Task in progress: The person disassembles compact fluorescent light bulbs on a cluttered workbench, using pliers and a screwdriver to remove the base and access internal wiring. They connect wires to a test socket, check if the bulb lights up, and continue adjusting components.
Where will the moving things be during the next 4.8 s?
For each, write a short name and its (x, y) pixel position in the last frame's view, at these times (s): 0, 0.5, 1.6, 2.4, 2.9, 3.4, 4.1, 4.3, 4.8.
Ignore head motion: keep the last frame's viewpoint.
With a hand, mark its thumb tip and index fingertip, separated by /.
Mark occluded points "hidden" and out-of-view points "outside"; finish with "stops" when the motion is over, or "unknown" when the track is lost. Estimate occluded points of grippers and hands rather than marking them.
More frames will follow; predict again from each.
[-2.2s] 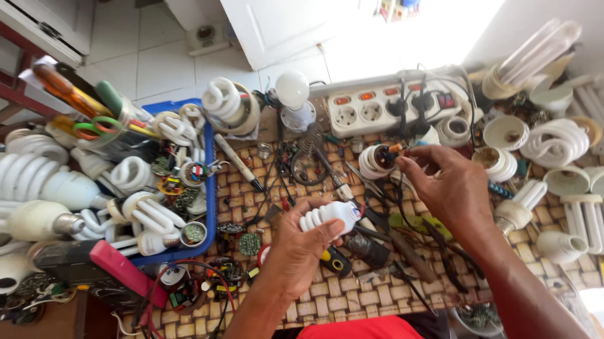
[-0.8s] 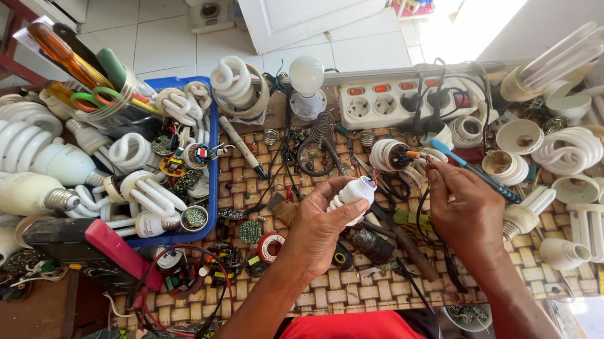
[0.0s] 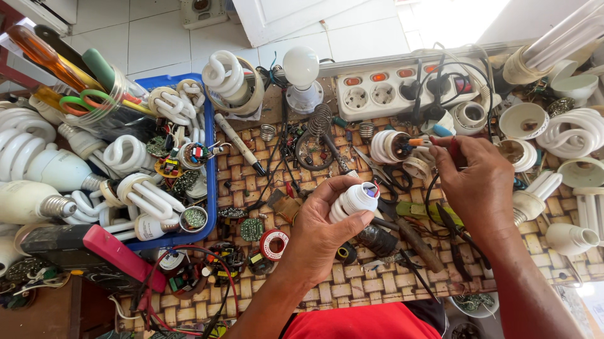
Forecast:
small white spiral CFL bulb with exposed wires: (355, 203) (352, 210) (360, 221) (359, 223) (357, 224) (358, 223) (364, 227) (368, 230) (364, 234)
black test lead with red alligator clips: (451, 147) (448, 147) (410, 208) (404, 211) (417, 205) (402, 215) (398, 215) (396, 215) (397, 225)
left hand: (370, 215)/(359, 184) (374, 223)/(362, 193) (380, 233)/(378, 206) (380, 234)/(377, 208) (379, 235)/(374, 208) (377, 230)/(365, 203) (383, 230)/(370, 208) (387, 237)/(375, 209) (380, 248)/(379, 211)
right hand: (436, 147)/(437, 143) (442, 152)/(442, 142) (408, 215)/(402, 201) (403, 214)/(399, 204) (424, 205)/(408, 187) (412, 221)/(405, 197) (411, 221)/(405, 209) (409, 215)/(402, 202) (409, 225)/(397, 221)

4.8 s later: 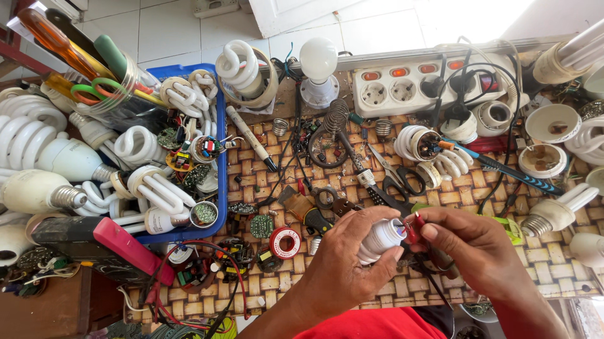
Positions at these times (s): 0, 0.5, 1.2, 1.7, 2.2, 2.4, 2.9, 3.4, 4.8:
small white spiral CFL bulb with exposed wires: (381, 238) (384, 252) (379, 250) (378, 246) (381, 248) (381, 249) (381, 251) (380, 251) (369, 205)
black test lead with red alligator clips: (412, 229) (415, 239) (410, 245) (410, 245) (410, 245) (409, 246) (409, 246) (408, 246) (403, 188)
left hand: (398, 253)/(397, 214) (396, 265)/(405, 232) (407, 266)/(402, 237) (406, 266)/(399, 242) (403, 256)/(401, 240) (402, 255)/(399, 240) (401, 256)/(400, 241) (400, 258)/(397, 241) (394, 223)/(379, 188)
right hand: (426, 229)/(412, 224) (422, 235)/(415, 232) (407, 230)/(411, 245) (415, 246)/(401, 226) (417, 242)/(405, 237) (416, 243)/(404, 238) (416, 242)/(404, 237) (413, 243)/(401, 238) (428, 109)/(444, 114)

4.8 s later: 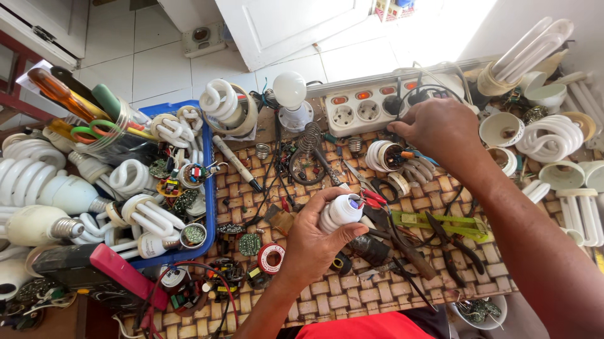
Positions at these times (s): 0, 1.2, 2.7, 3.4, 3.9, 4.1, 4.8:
small white spiral CFL bulb with exposed wires: (341, 212) (334, 204) (337, 218) (338, 251) (341, 254) (338, 253) (328, 252)
black test lead with red alligator clips: (373, 199) (373, 199) (373, 199) (367, 236) (363, 243) (359, 238) (356, 235)
left hand: (363, 226)/(350, 196) (350, 216)/(339, 188) (360, 227)/(346, 199) (364, 263)/(351, 235) (359, 261)/(351, 237) (354, 257)/(347, 236) (347, 256)/(339, 235)
right hand: (390, 124)/(405, 128) (361, 106)/(371, 102) (435, 137)/(440, 126) (375, 235)/(360, 229) (371, 247)/(366, 238) (366, 239)/(363, 230) (365, 247)/(354, 235)

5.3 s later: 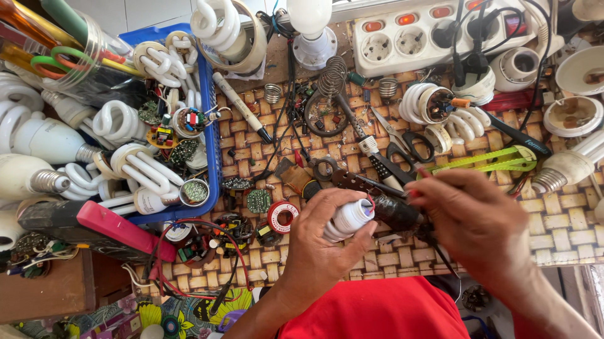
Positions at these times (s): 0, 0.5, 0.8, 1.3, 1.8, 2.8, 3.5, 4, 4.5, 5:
small white spiral CFL bulb with exposed wires: (349, 219) (335, 201) (331, 202) (324, 196) (355, 200) (339, 202) (307, 199) (254, 205) (283, 232) (303, 249)
black test lead with red alligator clips: (420, 181) (464, 92) stops
knife with notched blade and thick dark handle: (387, 207) (387, 207) (378, 207) (438, 207) (415, 190) (388, 187) (368, 237) (356, 245) (343, 239) (343, 239)
left hand: (373, 224)/(366, 200) (339, 206)/(335, 174) (328, 205)/(322, 176) (313, 205)/(306, 172) (352, 227)/(336, 187) (358, 229)/(357, 202) (329, 218)/(317, 188) (287, 211)/(273, 199) (310, 243)/(300, 224) (328, 262)/(320, 245)
right hand: (421, 191)/(418, 183) (453, 176)/(457, 169) (375, 224)/(389, 195) (454, 216)/(450, 208) (393, 206)/(409, 182) (369, 205)/(377, 176) (367, 250)/(364, 215) (352, 264)/(349, 230) (346, 256)/(343, 231) (338, 251)/(333, 224)

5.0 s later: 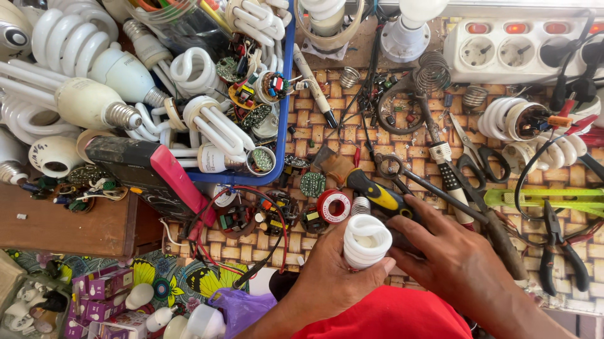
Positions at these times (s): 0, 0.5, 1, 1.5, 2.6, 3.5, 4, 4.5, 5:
small white spiral CFL bulb with exposed wires: (365, 242) (372, 229) (365, 216) (366, 216) (360, 216) (360, 219) (358, 222) (362, 222) (365, 223)
knife with notched blade and thick dark handle: (404, 240) (446, 215) (432, 220) (420, 256) (410, 253) (408, 257) (397, 257) stops
left hand: (393, 261)/(384, 241) (401, 257)/(395, 239) (396, 236)/(385, 226) (391, 240)/(382, 224) (383, 235)/(374, 230) (382, 238)/(375, 225) (377, 230)/(365, 212) (379, 232)/(361, 204) (380, 236)/(361, 215)
right hand: (391, 252)/(393, 223) (430, 230)/(440, 201) (419, 225)/(436, 204) (418, 270)/(420, 240) (411, 262)/(407, 239) (411, 268)/(405, 242) (406, 271)/(397, 245) (409, 273)/(401, 246) (412, 274)/(403, 249)

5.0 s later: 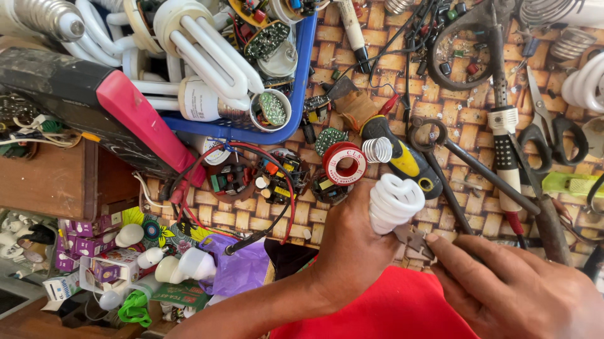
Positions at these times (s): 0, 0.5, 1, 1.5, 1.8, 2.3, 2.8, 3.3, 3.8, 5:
small white spiral CFL bulb with exposed wires: (394, 204) (397, 206) (399, 209) (396, 203) (391, 205) (390, 207) (393, 212) (398, 209) (402, 210) (425, 213)
knife with notched blade and thick dark handle: (428, 250) (440, 249) (448, 250) (441, 261) (439, 262) (432, 257) (431, 258) (434, 256) (447, 266) (547, 183)
left hand: (412, 222)/(391, 194) (404, 242)/(395, 203) (413, 246)/(408, 208) (419, 231)/(407, 204) (421, 233)/(400, 200) (415, 227)/(397, 202) (411, 230)/(391, 201) (406, 231)/(383, 204) (416, 239)/(398, 199) (431, 237)/(413, 212)
right hand: (441, 268)/(436, 238) (447, 265)/(441, 235) (453, 267)/(449, 238) (447, 274)/(442, 242) (447, 273)/(443, 241) (442, 275)/(439, 240) (446, 274)/(439, 242) (447, 276)/(434, 246) (454, 278)/(448, 244) (541, 199)/(550, 171)

